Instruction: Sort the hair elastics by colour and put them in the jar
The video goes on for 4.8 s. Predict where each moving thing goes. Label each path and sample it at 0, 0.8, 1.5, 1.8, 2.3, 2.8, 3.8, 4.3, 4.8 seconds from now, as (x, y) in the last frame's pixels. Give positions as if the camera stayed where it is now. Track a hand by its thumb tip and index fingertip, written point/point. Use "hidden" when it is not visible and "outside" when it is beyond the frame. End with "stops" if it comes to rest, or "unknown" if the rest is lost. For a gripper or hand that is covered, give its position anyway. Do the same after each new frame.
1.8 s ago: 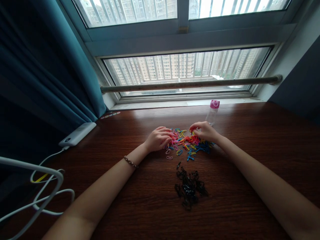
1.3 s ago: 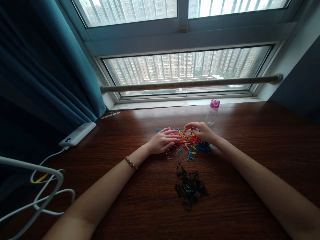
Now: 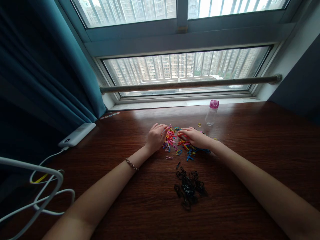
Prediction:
pile of colourful hair elastics: (178, 141) (186, 141) (189, 142) (190, 143) (189, 140) (188, 140) (187, 143) (184, 138) (186, 140)
black hair elastic: hidden (195, 130) (192, 125) (179, 177) (183, 173) hidden hidden hidden hidden
black hair elastic: hidden hidden hidden hidden hidden (186, 133) (185, 137) (190, 164) hidden
left hand: (167, 131)/(169, 129) (174, 140)/(175, 141) (174, 144)/(176, 143) (175, 141)/(177, 136) (188, 133)/(189, 134) (187, 134)/(188, 131) (183, 139)/(183, 138) (186, 166)/(188, 169) (192, 136)/(198, 134)
right hand: (186, 136)/(178, 132) (200, 130)/(193, 131) (199, 128)/(189, 128) (191, 177)/(181, 183) (186, 171)/(184, 173) (192, 166)/(192, 171) (204, 134)/(201, 136) (199, 133)/(197, 133) (200, 133)/(198, 132)

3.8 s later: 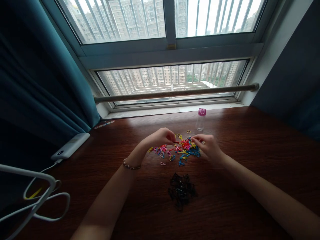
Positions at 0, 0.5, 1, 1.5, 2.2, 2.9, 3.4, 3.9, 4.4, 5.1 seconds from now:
black hair elastic: (177, 143) (181, 168) hidden hidden hidden hidden hidden hidden hidden hidden
black hair elastic: hidden hidden hidden hidden (180, 141) (184, 157) (185, 165) (186, 171) stops
left hand: (175, 145)/(175, 144) (178, 171)/(180, 173) (184, 142)/(190, 140) (184, 143)/(186, 144) (181, 143)/(180, 140) (184, 155)/(185, 155) (185, 164)/(186, 164) (188, 149)/(189, 148) (188, 146)/(190, 147) (188, 149)/(188, 150)

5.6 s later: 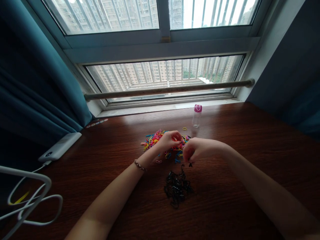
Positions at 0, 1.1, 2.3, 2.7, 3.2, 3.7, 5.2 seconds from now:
left hand: (181, 142)/(183, 141) (181, 144)/(181, 142) (169, 141)/(180, 137) (169, 141)/(182, 138) (173, 138)/(179, 136) (175, 135)/(175, 132) (175, 132)/(175, 130)
right hand: (193, 160)/(187, 164) (190, 137)/(190, 136) (182, 151)/(179, 152) (189, 137)/(184, 136) (191, 138)/(184, 140) (190, 135)/(185, 135) (186, 135)/(184, 128)

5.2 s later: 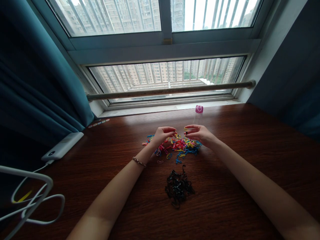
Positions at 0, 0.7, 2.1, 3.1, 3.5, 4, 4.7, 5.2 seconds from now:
black hair elastic: (186, 133) (172, 182) hidden hidden hidden hidden hidden hidden
black hair elastic: hidden (177, 135) (177, 134) (176, 135) (183, 170) (181, 173) hidden hidden
black hair elastic: hidden hidden hidden (195, 139) (195, 142) (195, 135) (175, 170) hidden
left hand: (176, 133)/(176, 130) (177, 136)/(178, 134) (175, 139)/(179, 135) (177, 135)/(178, 136) (181, 171)/(185, 170) (180, 173)/(184, 173) (175, 139)/(176, 138) (171, 137)/(172, 137)
right hand: (187, 136)/(185, 129) (180, 187)/(173, 185) (193, 138)/(193, 136) (196, 140)/(194, 139) (198, 141)/(195, 141) (197, 137)/(194, 136) (185, 166)/(177, 172) (193, 140)/(188, 141)

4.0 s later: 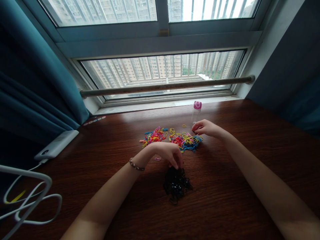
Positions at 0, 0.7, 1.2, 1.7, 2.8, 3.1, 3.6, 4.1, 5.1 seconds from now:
black hair elastic: (193, 132) (173, 167) hidden hidden hidden hidden hidden hidden hidden
black hair elastic: hidden hidden hidden hidden (176, 136) (180, 153) (177, 174) hidden hidden
black hair elastic: hidden hidden hidden hidden (193, 133) (195, 139) (194, 133) (182, 163) hidden
left hand: (178, 170)/(182, 170) (173, 135)/(174, 135) (169, 133)/(170, 134) (172, 134)/(173, 134) (176, 136)/(176, 136) (179, 153)/(179, 152) (179, 175)/(180, 177) (169, 135)/(169, 135) (163, 145)/(167, 137)
right hand: (195, 133)/(192, 132) (183, 162)/(175, 169) (191, 136)/(186, 138) (188, 136)/(181, 136) (196, 133)/(193, 133) (198, 140)/(195, 139) (197, 132)/(193, 133) (185, 162)/(183, 164) (188, 146)/(183, 145)

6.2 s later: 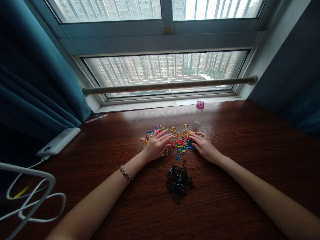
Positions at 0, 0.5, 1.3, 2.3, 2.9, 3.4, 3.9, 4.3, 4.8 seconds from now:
left hand: (170, 146)/(175, 138) (175, 151)/(178, 138) (175, 150)/(179, 143) (176, 142)/(179, 137) (172, 139)/(178, 134) (178, 145)/(182, 140) (178, 145)/(181, 146) (177, 144)/(178, 145) (171, 136)/(169, 138)
right hand: (194, 144)/(188, 138) (190, 143)/(184, 140) (194, 139)/(185, 135) (199, 138)/(193, 142) (198, 139)/(189, 134) (198, 140)/(192, 139) (191, 145)/(187, 141) (193, 138)/(191, 137) (193, 137)/(193, 135)

